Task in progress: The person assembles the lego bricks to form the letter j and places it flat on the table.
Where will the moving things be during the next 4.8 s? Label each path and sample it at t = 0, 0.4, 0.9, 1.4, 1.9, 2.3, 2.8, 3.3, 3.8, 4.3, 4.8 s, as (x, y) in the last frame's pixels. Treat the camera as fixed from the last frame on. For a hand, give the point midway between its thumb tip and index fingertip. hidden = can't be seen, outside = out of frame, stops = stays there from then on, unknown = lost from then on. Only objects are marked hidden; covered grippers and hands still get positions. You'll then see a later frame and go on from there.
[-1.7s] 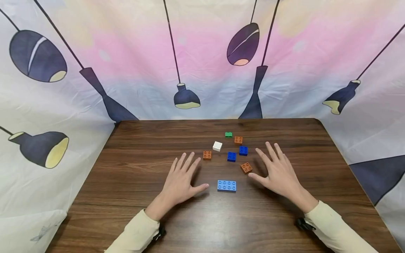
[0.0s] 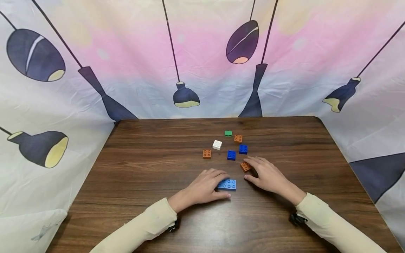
light blue rectangular brick: (227, 185) (227, 185) (226, 182) (225, 176) stops
orange square brick: (246, 167) (246, 166) (248, 168) (246, 168) (241, 168) (237, 169) (235, 171) stops
left hand: (225, 186) (224, 184) (223, 183) (223, 176) (223, 174) (223, 174) (223, 174) (223, 174) (223, 174) (222, 173) (207, 157)
right hand: (240, 168) (240, 168) (242, 169) (241, 168) (235, 168) (230, 169) (228, 171) (228, 173) stops

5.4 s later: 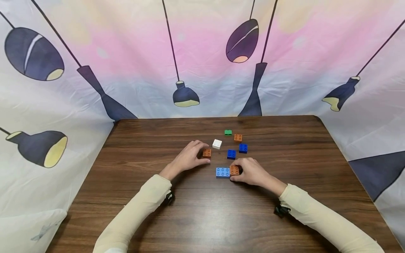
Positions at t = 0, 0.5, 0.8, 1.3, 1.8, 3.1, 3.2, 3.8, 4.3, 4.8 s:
orange square brick: (207, 153) (206, 153) (207, 154) (208, 156) (212, 164) (215, 170) stops
left hand: (204, 154) (205, 155) (204, 154) (206, 157) (210, 164) (214, 171) (214, 171) (214, 172) (214, 172) (220, 172)

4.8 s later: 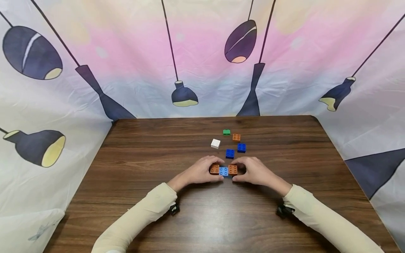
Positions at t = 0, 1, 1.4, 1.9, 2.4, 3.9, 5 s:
dark blue square brick: (241, 148) (241, 148) (241, 147) (241, 147) (242, 148) (240, 151) (235, 162)
right hand: (227, 172) (239, 148) (238, 148) (236, 148) (237, 148) (235, 151) (229, 164)

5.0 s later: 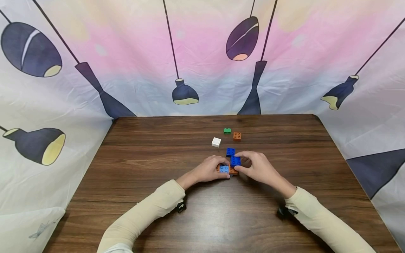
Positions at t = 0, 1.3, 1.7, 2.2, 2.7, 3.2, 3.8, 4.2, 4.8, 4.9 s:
right hand: (230, 163) (228, 167) (228, 168) (228, 168) (228, 170) (230, 162) (232, 152) (227, 151) stops

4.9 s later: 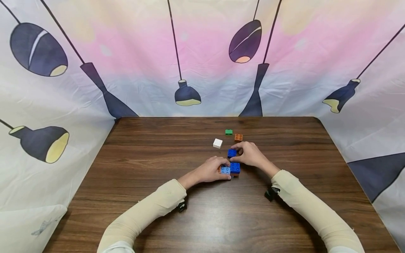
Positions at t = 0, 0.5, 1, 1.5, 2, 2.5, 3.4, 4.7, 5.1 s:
dark blue square brick: (232, 153) (234, 151) (236, 150) (237, 150) (237, 153) (237, 160) (236, 164) stops
right hand: (226, 154) (228, 152) (231, 151) (232, 150) (231, 154) (231, 160) (230, 165) stops

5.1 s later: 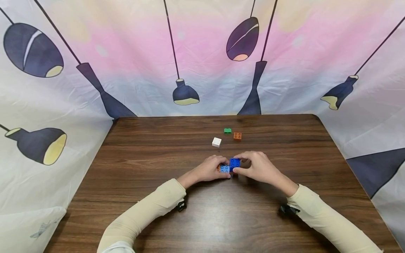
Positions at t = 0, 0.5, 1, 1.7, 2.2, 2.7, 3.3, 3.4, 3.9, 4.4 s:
right hand: (229, 165) (232, 155) (235, 143) (234, 136) (233, 135) (232, 136) (232, 137) (233, 137) (234, 137) (234, 140)

